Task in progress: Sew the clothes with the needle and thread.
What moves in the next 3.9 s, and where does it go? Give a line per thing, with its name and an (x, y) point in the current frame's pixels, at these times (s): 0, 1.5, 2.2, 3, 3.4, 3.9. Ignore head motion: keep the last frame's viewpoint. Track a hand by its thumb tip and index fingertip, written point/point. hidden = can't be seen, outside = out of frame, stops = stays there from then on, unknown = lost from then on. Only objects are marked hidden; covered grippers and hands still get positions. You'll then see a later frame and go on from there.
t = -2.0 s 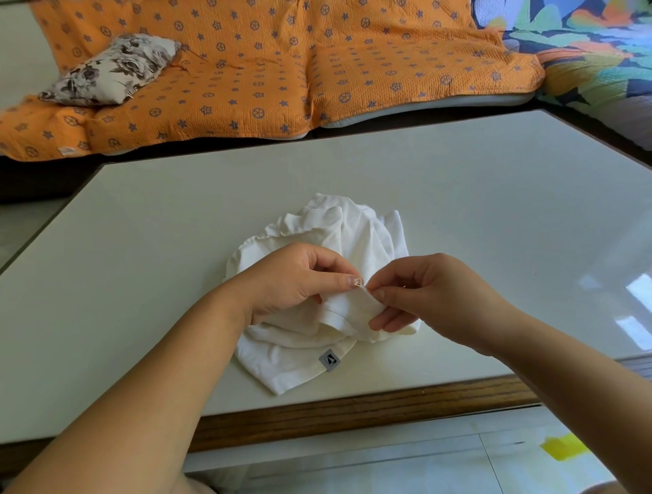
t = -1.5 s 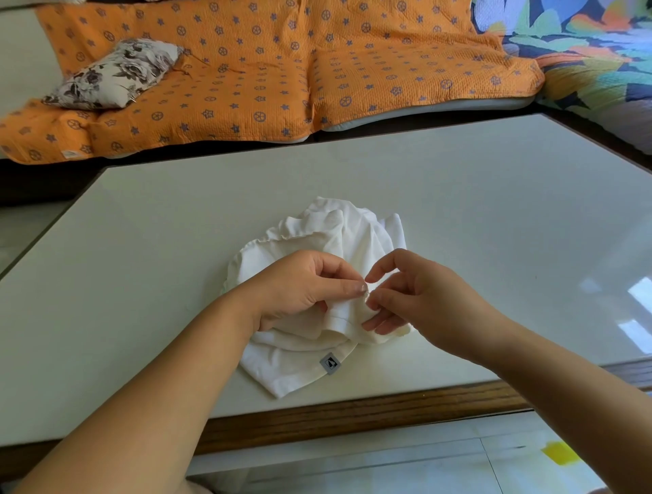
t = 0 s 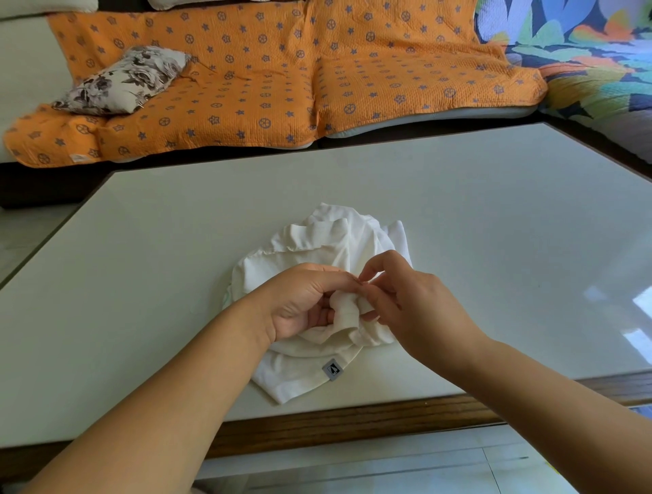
sewing needle with white thread: (361, 284) (490, 201) (403, 225) (362, 273) (360, 278) (360, 278)
left hand: (367, 288)/(371, 291) (344, 261)/(350, 266) (350, 265)/(356, 267) (351, 270)/(357, 271) stops
right hand: (360, 281)/(364, 278) (483, 211)/(480, 209) (406, 232)/(409, 238) (374, 275)/(373, 283) (383, 288)/(366, 289) (385, 289)/(365, 290)

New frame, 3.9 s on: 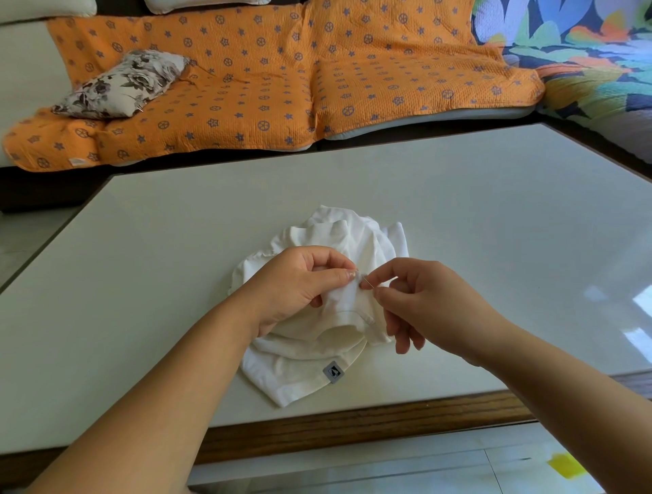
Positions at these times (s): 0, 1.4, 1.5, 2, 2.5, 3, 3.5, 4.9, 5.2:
sewing needle with white thread: (361, 280) (376, 273) (393, 248) (469, 198) (462, 214) (391, 245) (368, 286) (361, 300) (362, 299)
left hand: (352, 274)/(358, 276) (370, 289)/(378, 288) (370, 291)/(376, 288) (369, 295)/(377, 290) (363, 302)/(370, 299) (359, 295)/(367, 294) (358, 299)/(366, 298) (354, 295)/(359, 295) (360, 298)/(363, 298)
right hand: (386, 291)/(365, 292) (379, 268)/(378, 278) (401, 246)/(401, 257) (465, 203)/(456, 211) (473, 217)/(467, 222) (396, 245)/(398, 256) (377, 286)/(372, 294) (376, 303)/(360, 312) (370, 301)/(358, 308)

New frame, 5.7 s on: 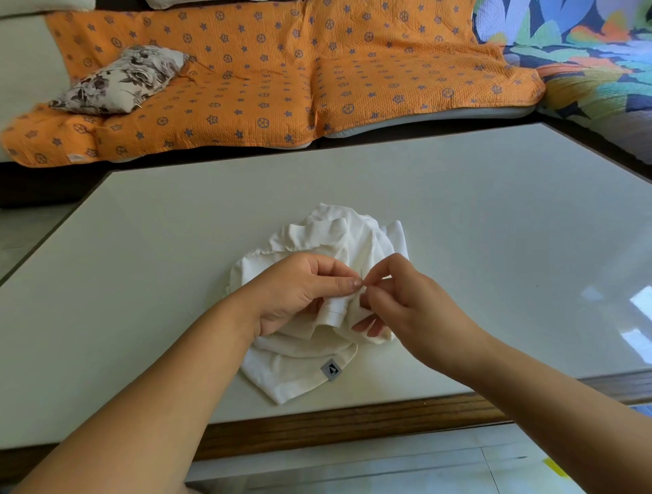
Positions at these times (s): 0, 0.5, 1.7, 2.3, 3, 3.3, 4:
sewing needle with white thread: (363, 282) (404, 233) (479, 210) (371, 275) (363, 289) (358, 287) (358, 287)
left hand: (362, 286)/(366, 287) (359, 286)/(366, 285) (349, 301)/(356, 301) (357, 285)/(360, 283) stops
right hand: (365, 286)/(367, 290) (410, 231)/(402, 243) (481, 219)/(476, 220) (373, 277)/(373, 287) (374, 290)/(371, 298) (378, 292)/(364, 296) (380, 293)/(362, 296)

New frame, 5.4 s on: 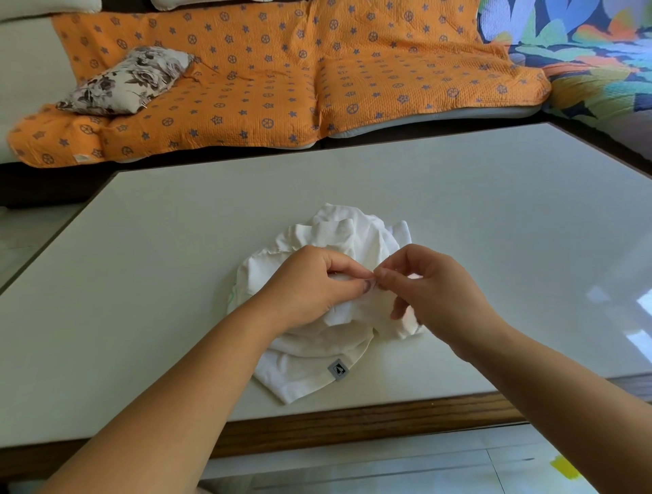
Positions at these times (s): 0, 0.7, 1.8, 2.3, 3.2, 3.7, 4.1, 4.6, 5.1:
sewing needle with white thread: (374, 273) (473, 209) (376, 270) (373, 283) (372, 292) (369, 293) (370, 286) (365, 283) (373, 266)
left hand: (370, 283)/(379, 276) (372, 293)/(376, 287) (373, 291)/(380, 289) (362, 288)/(368, 286) (360, 286)/(365, 284) (362, 291)/(369, 290) (365, 289)/(369, 286) (367, 284)/(373, 290) (365, 281)/(373, 282)
right hand: (380, 267)/(383, 277) (470, 214)/(466, 210) (385, 267)/(387, 278) (388, 285)/(377, 292) (385, 293)/(375, 299) (379, 297)/(369, 303) (380, 292)/(375, 296) (368, 289)/(369, 289) (364, 275)/(379, 267)

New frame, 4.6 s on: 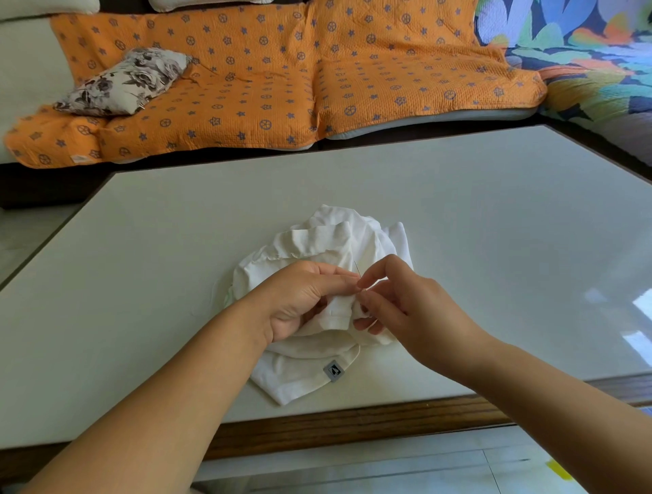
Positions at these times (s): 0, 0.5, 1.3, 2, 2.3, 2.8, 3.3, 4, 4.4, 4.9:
sewing needle with white thread: (360, 284) (368, 267) (390, 237) (504, 194) (477, 207) (378, 275) (379, 266) (362, 284) stops
left hand: (362, 285)/(369, 291) (360, 283)/(368, 284) (357, 281)/(360, 279) (358, 281)/(355, 276) (358, 283)/(354, 279) (364, 282)/(364, 281) (360, 284)/(360, 283) (353, 275)/(358, 275) (353, 277)/(359, 277) (356, 279)/(362, 280)
right hand: (363, 290)/(364, 291) (359, 276)/(374, 269) (391, 238)/(392, 253) (497, 202)/(490, 202) (476, 214)/(473, 219) (384, 276)/(386, 287) (388, 266)/(391, 276) (380, 292)/(372, 299) (374, 289)/(369, 298) (373, 290)/(370, 299)

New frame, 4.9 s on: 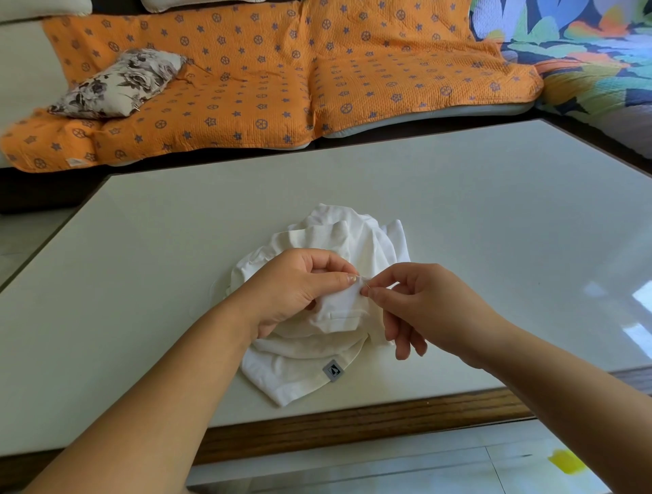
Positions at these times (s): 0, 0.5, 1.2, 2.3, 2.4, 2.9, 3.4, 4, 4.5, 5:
sewing needle with white thread: (361, 284) (362, 285) (372, 271) (486, 197) (491, 195) (486, 210) (511, 215) (376, 261) (367, 287) (368, 294)
left hand: (354, 278)/(360, 279) (355, 280)/(360, 280) (368, 288)/(381, 283) (370, 291)/(379, 286) (369, 290)/(378, 287) (369, 296)/(377, 295) (358, 298)/(367, 296) (360, 293)/(367, 291) (353, 289)/(360, 287) (352, 287)/(360, 287)
right hand: (371, 289)/(368, 298) (371, 288)/(369, 299) (371, 278)/(379, 279) (480, 204)/(473, 204) (487, 204)/(482, 204) (489, 216)/(484, 215) (512, 224)/(510, 220) (376, 257)/(377, 266) (383, 291)/(371, 296) (388, 300)/(375, 307)

